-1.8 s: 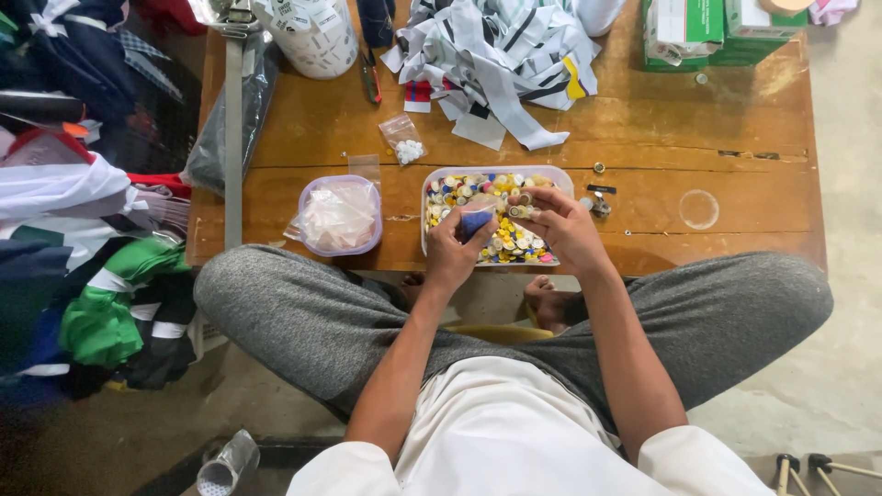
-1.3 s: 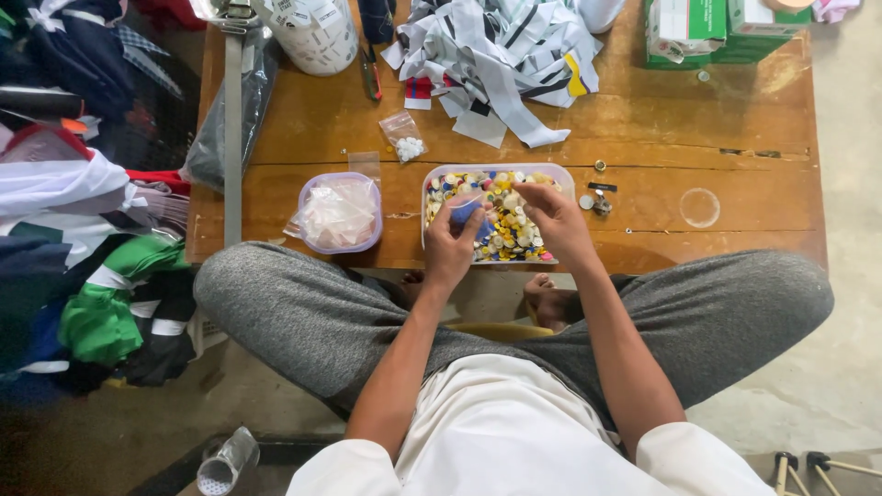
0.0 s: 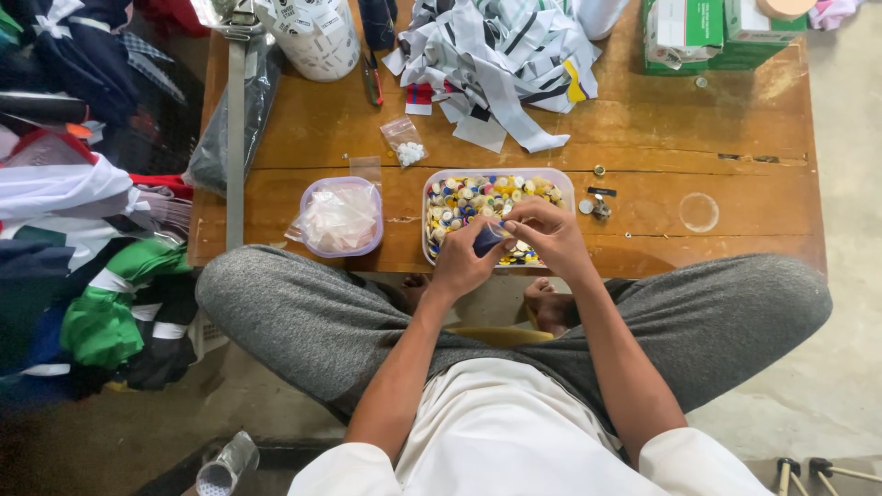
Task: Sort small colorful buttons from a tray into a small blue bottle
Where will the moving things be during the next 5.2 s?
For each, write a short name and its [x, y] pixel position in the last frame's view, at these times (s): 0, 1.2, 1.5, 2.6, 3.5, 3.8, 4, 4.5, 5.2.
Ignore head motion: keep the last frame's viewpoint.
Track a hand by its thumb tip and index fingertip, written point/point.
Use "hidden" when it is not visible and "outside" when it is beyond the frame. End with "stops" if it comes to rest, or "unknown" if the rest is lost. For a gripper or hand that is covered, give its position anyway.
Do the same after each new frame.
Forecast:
small clear bag of blue buttons: [488, 237] [470, 210] [469, 212] [474, 212] [476, 219] stops
left hand: [516, 242]/[503, 230] [483, 222]/[469, 198] [484, 221]/[470, 196] [491, 221]/[476, 199] [489, 221]/[486, 209] [491, 219]/[481, 205] [498, 218]/[485, 205] stops
right hand: [504, 226]/[504, 219] [552, 327]/[553, 317] [550, 324]/[551, 314] [494, 324]/[498, 312] [513, 222]/[506, 204] [523, 202]/[511, 185] [526, 206]/[511, 189] [528, 218]/[515, 187] [533, 214]/[523, 178]

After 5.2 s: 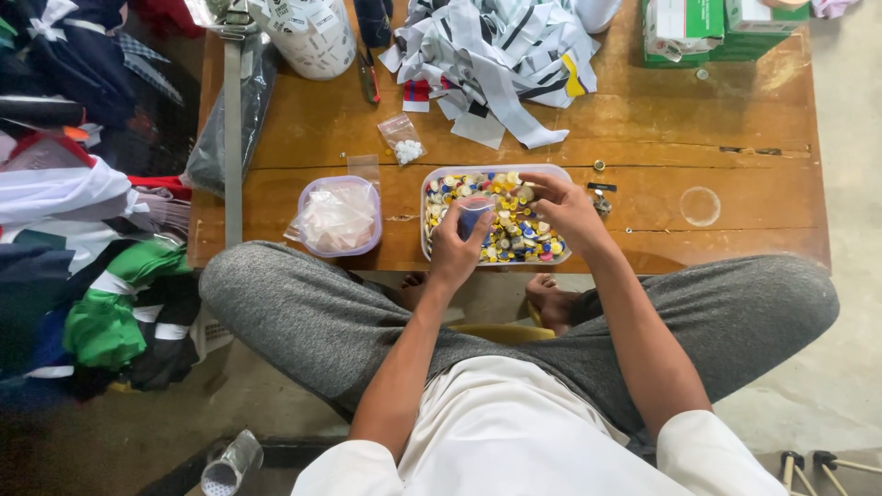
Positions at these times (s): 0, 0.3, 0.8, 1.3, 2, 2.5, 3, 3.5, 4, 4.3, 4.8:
small clear bag of blue buttons: [473, 215] [472, 216] [473, 216] [474, 218] [489, 227] [489, 229] [481, 224] [490, 217] [484, 218] [481, 216] [476, 217]
left hand: [493, 212]/[486, 204] [493, 211]/[485, 205] [495, 211]/[487, 204] [494, 212]/[488, 206] [509, 229]/[500, 216] [513, 232]/[506, 219] [500, 219]/[494, 211] [509, 231]/[489, 203] [502, 223]/[489, 207] [494, 219]/[490, 212] [492, 217]/[487, 211]
right hand: [533, 209]/[522, 172] [523, 212]/[517, 183] [527, 204]/[523, 179] [521, 214]/[507, 200] [511, 210]/[513, 193] [511, 213]/[507, 201] [510, 234]/[508, 216] [523, 223]/[516, 215] [514, 245]/[507, 216] [515, 232]/[511, 215] [527, 199]/[519, 186]

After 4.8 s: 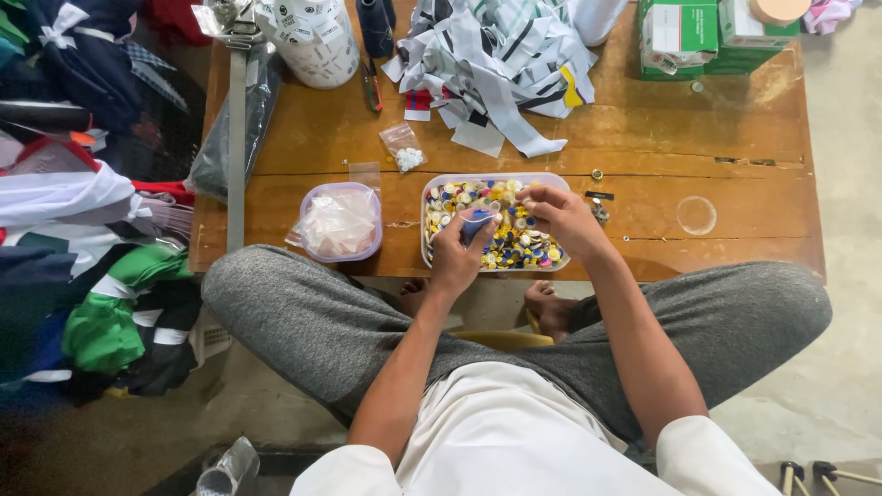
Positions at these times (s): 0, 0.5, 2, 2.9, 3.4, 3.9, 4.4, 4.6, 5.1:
left hand: [493, 223]/[488, 218] [493, 222]/[485, 212] [498, 221]/[491, 216] [507, 232]/[497, 213] [501, 233]/[482, 207] [488, 226]/[471, 207] [502, 232]/[484, 225] [504, 238]/[486, 227] [497, 232]/[489, 232]
right hand: [528, 206]/[520, 193] [525, 224]/[512, 188] [539, 194]/[528, 186] [521, 210]/[514, 202] [513, 246]/[503, 228] [515, 227]/[511, 212] [531, 209]/[518, 195] [527, 217]/[520, 193] [516, 228]/[514, 200]

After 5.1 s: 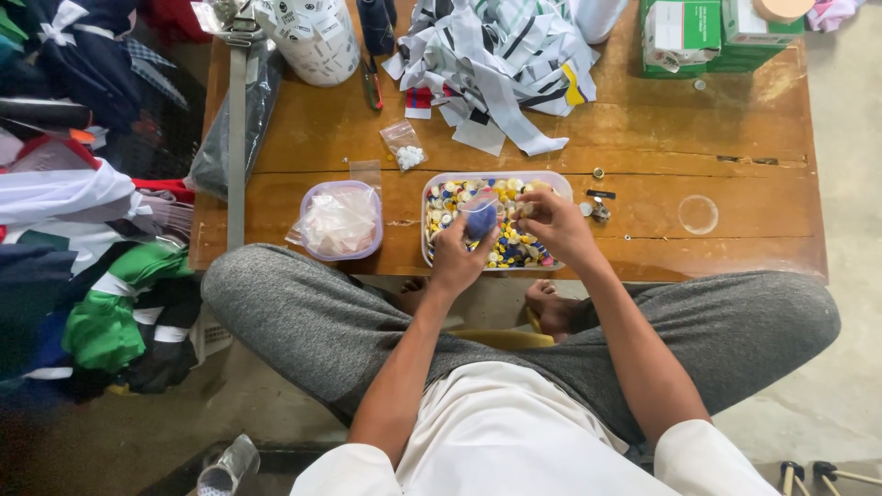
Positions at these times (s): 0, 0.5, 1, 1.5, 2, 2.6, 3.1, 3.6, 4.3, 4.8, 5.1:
small clear bag of blue buttons: [481, 216] [480, 223] [488, 221] [482, 217] [487, 223] [495, 233] [494, 231] [488, 231] [497, 230] stops
left hand: [498, 230]/[489, 230] [493, 230]/[491, 216] [512, 235]/[492, 226] [501, 226]/[490, 214] [502, 231]/[494, 217] [518, 241]/[508, 224] [513, 239]/[502, 230] [512, 239]/[500, 216] [517, 243]/[507, 229] [515, 250]/[505, 235] [521, 255]/[504, 238]
right hand: [517, 226]/[515, 197] [522, 214]/[519, 191] [522, 219]/[519, 201] [526, 209]/[520, 198] [519, 224]/[511, 212] [515, 218]/[520, 204] [509, 221]/[506, 218] [505, 225]/[496, 215] [512, 224]/[510, 213] [506, 230]/[505, 223] [512, 222]/[508, 218]

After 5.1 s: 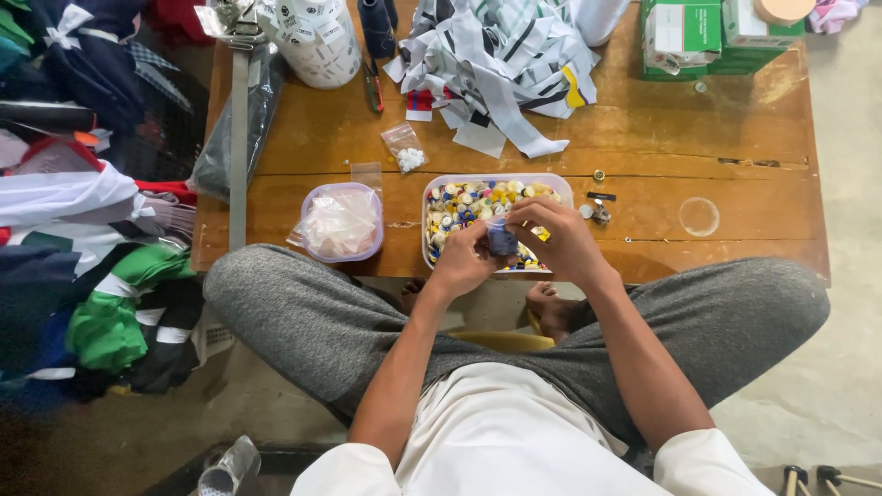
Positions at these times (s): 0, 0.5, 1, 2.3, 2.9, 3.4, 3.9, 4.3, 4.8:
small clear bag of blue buttons: [500, 237] [499, 240] [495, 233] [492, 233] [492, 233] [492, 234] [480, 227] [478, 227] [473, 226]
left hand: [521, 258]/[504, 242] [510, 251]/[505, 242] [505, 248]/[499, 234] [512, 248]/[499, 234] [509, 246]/[506, 230] [508, 250]/[505, 234] [505, 230]/[493, 225] [499, 227]/[489, 214] [497, 225]/[490, 217]
right hand: [513, 225]/[508, 221] [508, 232]/[503, 226] [511, 226]/[505, 221] [507, 228]/[504, 224] [506, 230]/[505, 225] [505, 228]/[500, 224] [517, 222]/[513, 205] [509, 254]/[507, 230] [518, 220]/[508, 203]

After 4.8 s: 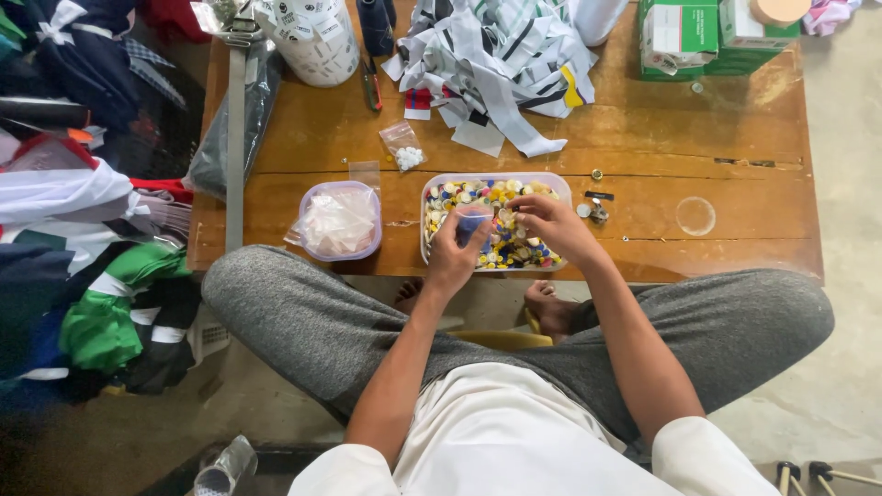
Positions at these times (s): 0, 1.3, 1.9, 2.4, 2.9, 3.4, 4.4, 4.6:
small clear bag of blue buttons: [473, 223] [473, 225] [475, 225] [475, 225] [487, 241] [488, 238] [480, 234] [480, 234]
left hand: [497, 222]/[489, 215] [495, 220]/[489, 215] [496, 220]/[490, 214] [494, 221]/[488, 215] [519, 242]/[506, 229] [516, 242]/[502, 237] [507, 233]/[495, 230] [509, 233]/[499, 229]
right hand: [517, 218]/[507, 201] [507, 244]/[504, 228] [524, 215]/[512, 198] [515, 222]/[504, 213] [509, 215]/[504, 201] [500, 228]/[499, 216] [502, 251]/[514, 240] [506, 252]/[515, 238]

